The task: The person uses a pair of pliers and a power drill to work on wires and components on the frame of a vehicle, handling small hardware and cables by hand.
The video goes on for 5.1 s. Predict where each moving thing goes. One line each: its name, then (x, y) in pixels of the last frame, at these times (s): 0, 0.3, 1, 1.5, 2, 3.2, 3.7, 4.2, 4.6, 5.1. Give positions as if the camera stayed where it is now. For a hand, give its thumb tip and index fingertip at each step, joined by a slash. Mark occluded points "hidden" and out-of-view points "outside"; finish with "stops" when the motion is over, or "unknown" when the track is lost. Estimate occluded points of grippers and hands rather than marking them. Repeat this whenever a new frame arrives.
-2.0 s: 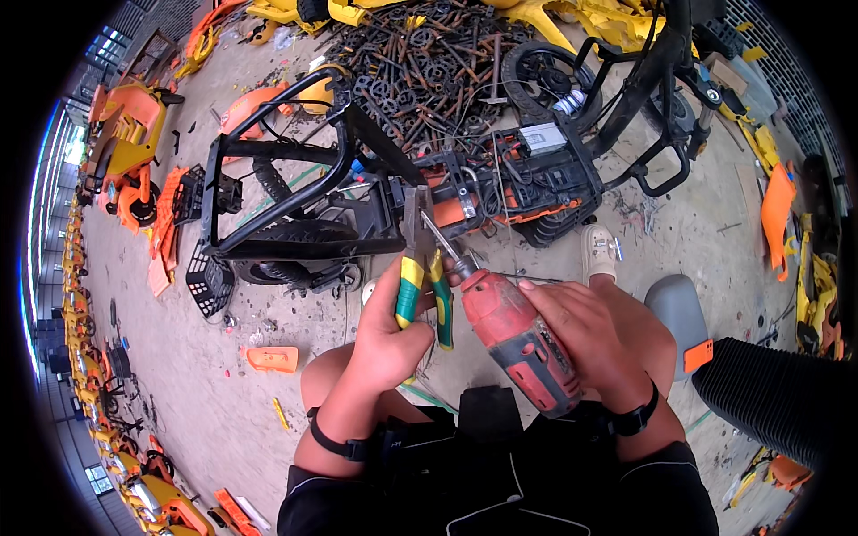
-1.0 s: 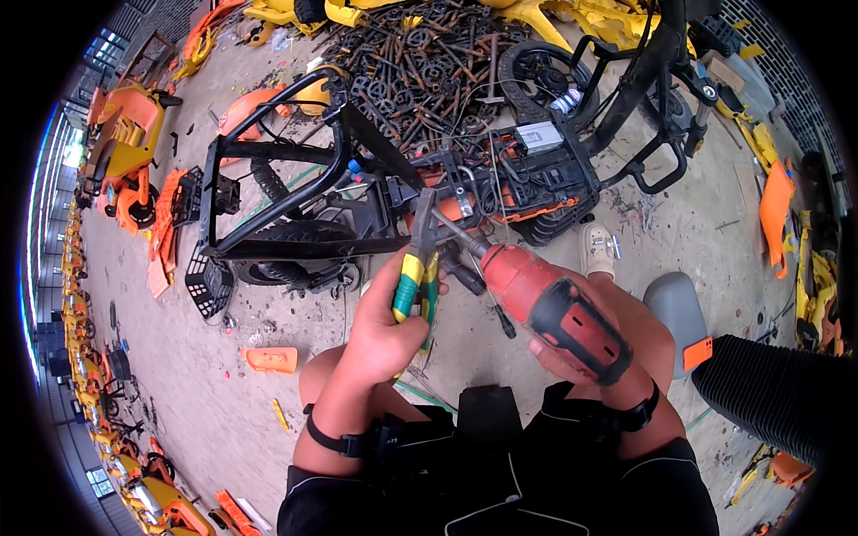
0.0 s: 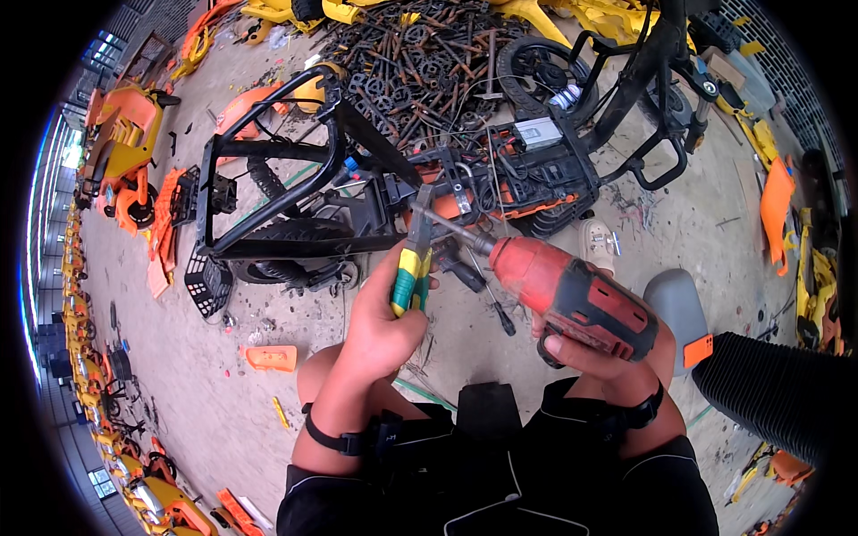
green and yellow pliers: (416, 261) (417, 260) (407, 255) (410, 257) (410, 260) (408, 264) (408, 264) (418, 268) (445, 281) (435, 277)
red cordless drill: (568, 296) (576, 289) (580, 272) (576, 274) (577, 275) (582, 279) (576, 286) (571, 285) (561, 284) (561, 283)
left hand: (414, 316)/(419, 243) (411, 316)/(416, 243) (406, 313)/(404, 235) (412, 321)/(410, 236) (411, 320)/(409, 236) (409, 320)/(412, 245) (407, 319)/(410, 245) (413, 319)/(419, 247) (431, 334)/(449, 265) (425, 331)/(437, 260)
right hand: (551, 344)/(551, 272) (556, 337)/(547, 299) (569, 325)/(546, 262) (567, 328)/(543, 260) (570, 330)/(545, 262) (573, 334)/(548, 267) (559, 336)/(552, 290) (556, 332)/(548, 291) (542, 331)/(539, 301) (541, 331)/(538, 292)

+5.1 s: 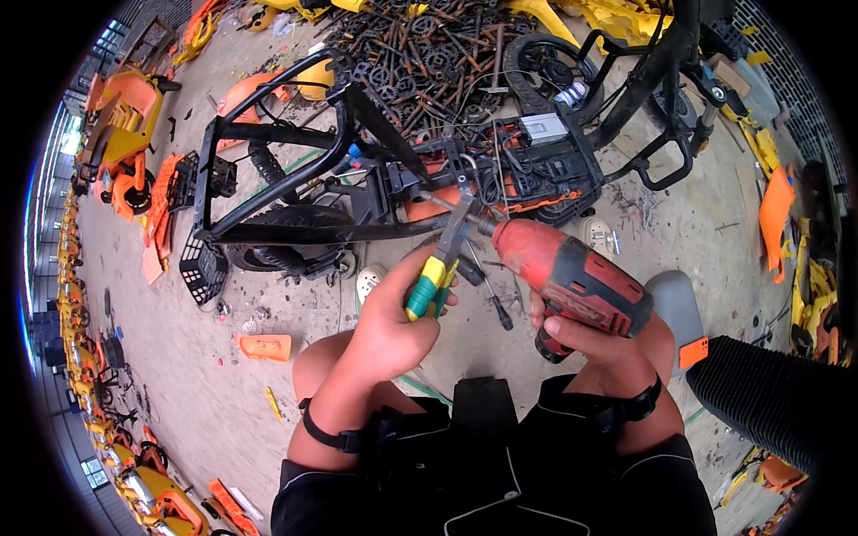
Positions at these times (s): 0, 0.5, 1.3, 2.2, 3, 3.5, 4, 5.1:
green and yellow pliers: (440, 267) (448, 271) (444, 271) (444, 272) (412, 250) (415, 228) (460, 228) (473, 169)
red cordless drill: (568, 277) (564, 278) (563, 278) (563, 278) (570, 272) (607, 225) (602, 204) (581, 165)
left hand: (428, 322)/(442, 250) (434, 325)/(451, 252) (431, 326)/(447, 250) (430, 326)/(446, 250) (407, 304)/(416, 235) (419, 262)/(426, 212) (464, 243)/(468, 216) (477, 186)/(460, 167)
right hand: (547, 325)/(545, 285) (545, 327)/(543, 288) (544, 324)/(539, 288) (540, 327)/(536, 289) (550, 322)/(546, 283) (596, 262)/(581, 214) (592, 201)/(581, 195) (574, 159)/(559, 150)

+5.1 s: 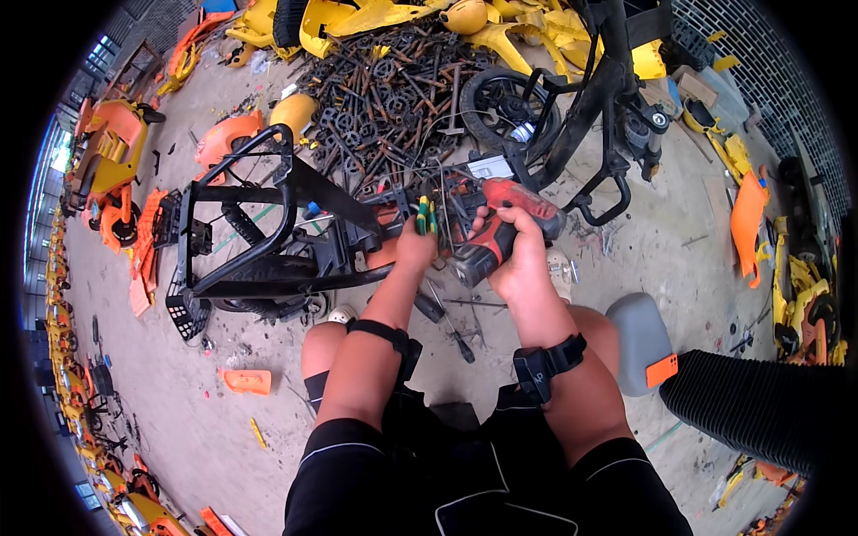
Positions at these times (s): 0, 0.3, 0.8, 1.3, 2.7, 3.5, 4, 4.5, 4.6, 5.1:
red cordless drill: (512, 214) (510, 219) (508, 292) (524, 348) (437, 306) (448, 322) (436, 323) (439, 321) (436, 319) (426, 319)
left hand: (428, 233)/(414, 214) (427, 203)/(432, 188) (478, 372)/(480, 281) (476, 412)/(483, 302) (381, 270)/(440, 265) (455, 307)/(458, 313) (440, 309)/(444, 311) (451, 312)/(443, 310) (450, 311)/(442, 309) (437, 307)/(431, 304)
right hand: (504, 210)/(492, 201) (513, 233)/(486, 213) (526, 348)/(462, 313) (524, 357)/(499, 338) (421, 342)/(422, 289) (462, 341)/(456, 294) (456, 339)/(462, 319) (460, 336)/(465, 322) (461, 334)/(464, 321) (450, 330)/(453, 317)

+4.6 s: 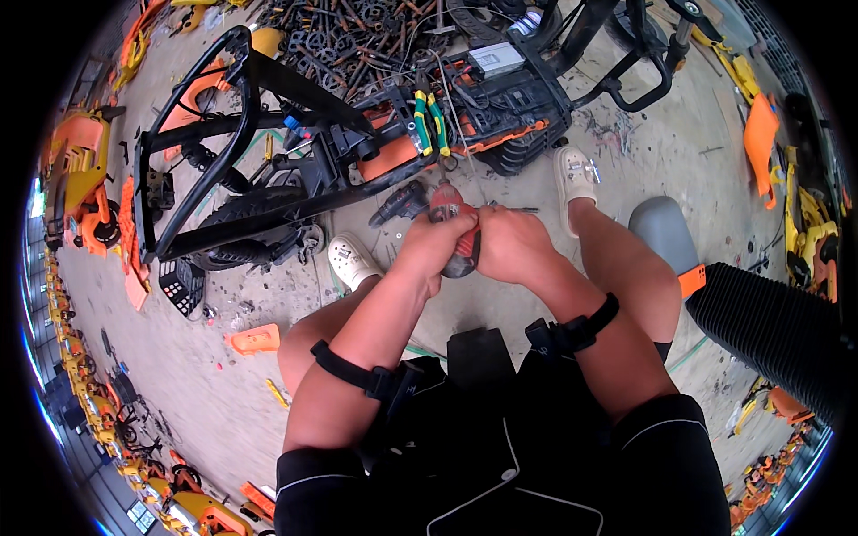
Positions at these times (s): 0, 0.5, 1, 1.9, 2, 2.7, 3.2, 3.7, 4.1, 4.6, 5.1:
red cordless drill: (456, 228) (443, 229) stops
left hand: (472, 215)/(460, 215) (456, 212)/(446, 211) (459, 207)/(445, 205) (453, 205)/(442, 203) stops
right hand: (488, 242)/(489, 227) (474, 239)/(475, 223) (468, 241)/(475, 220) (471, 232)/(470, 216) stops

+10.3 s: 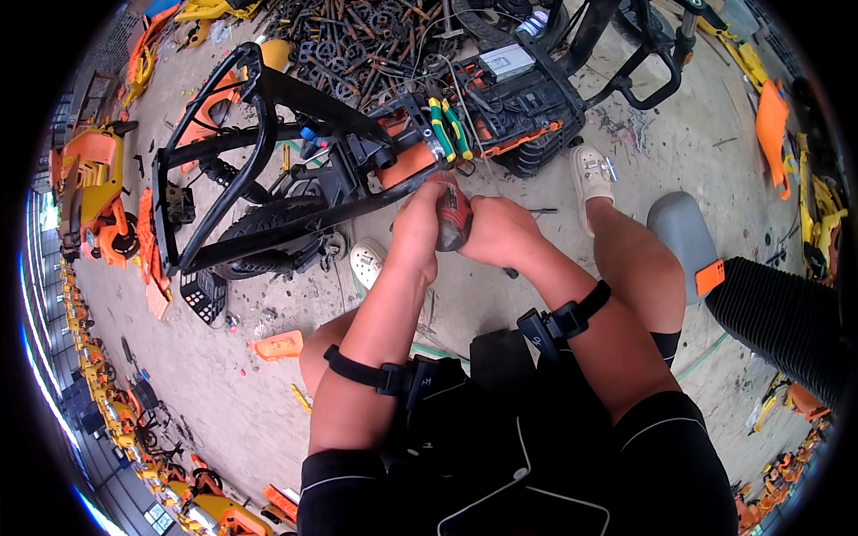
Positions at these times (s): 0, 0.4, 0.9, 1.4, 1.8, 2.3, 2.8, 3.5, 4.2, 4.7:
red cordless drill: (452, 214) (450, 214) (451, 203) (552, 136) (574, 133) (598, 79) (601, 102) (600, 93) (595, 91) (533, 140)
thin gray cable: (457, 86) (457, 86) (457, 86) (435, 86) (443, 87) (451, 84) (458, 88) (441, 79) (417, 33) (364, 83)
left hand: (436, 183)/(449, 184) (435, 183)/(449, 184) (425, 171)/(451, 170) (439, 158)/(457, 160) (450, 160)/(461, 164) (451, 158)/(459, 152) (454, 168)/(454, 162) (478, 171)/(464, 170) (416, 140)/(426, 122) (366, 152)/(388, 146)
right hand: (464, 240)/(477, 225) (468, 236)/(475, 226) (471, 235)/(479, 211) (535, 172)/(520, 141) (563, 178)/(540, 135) (575, 101)/(556, 92) (577, 97)/(571, 98) (582, 77)/(573, 81) (580, 84)/(562, 85) (537, 189)/(487, 163)

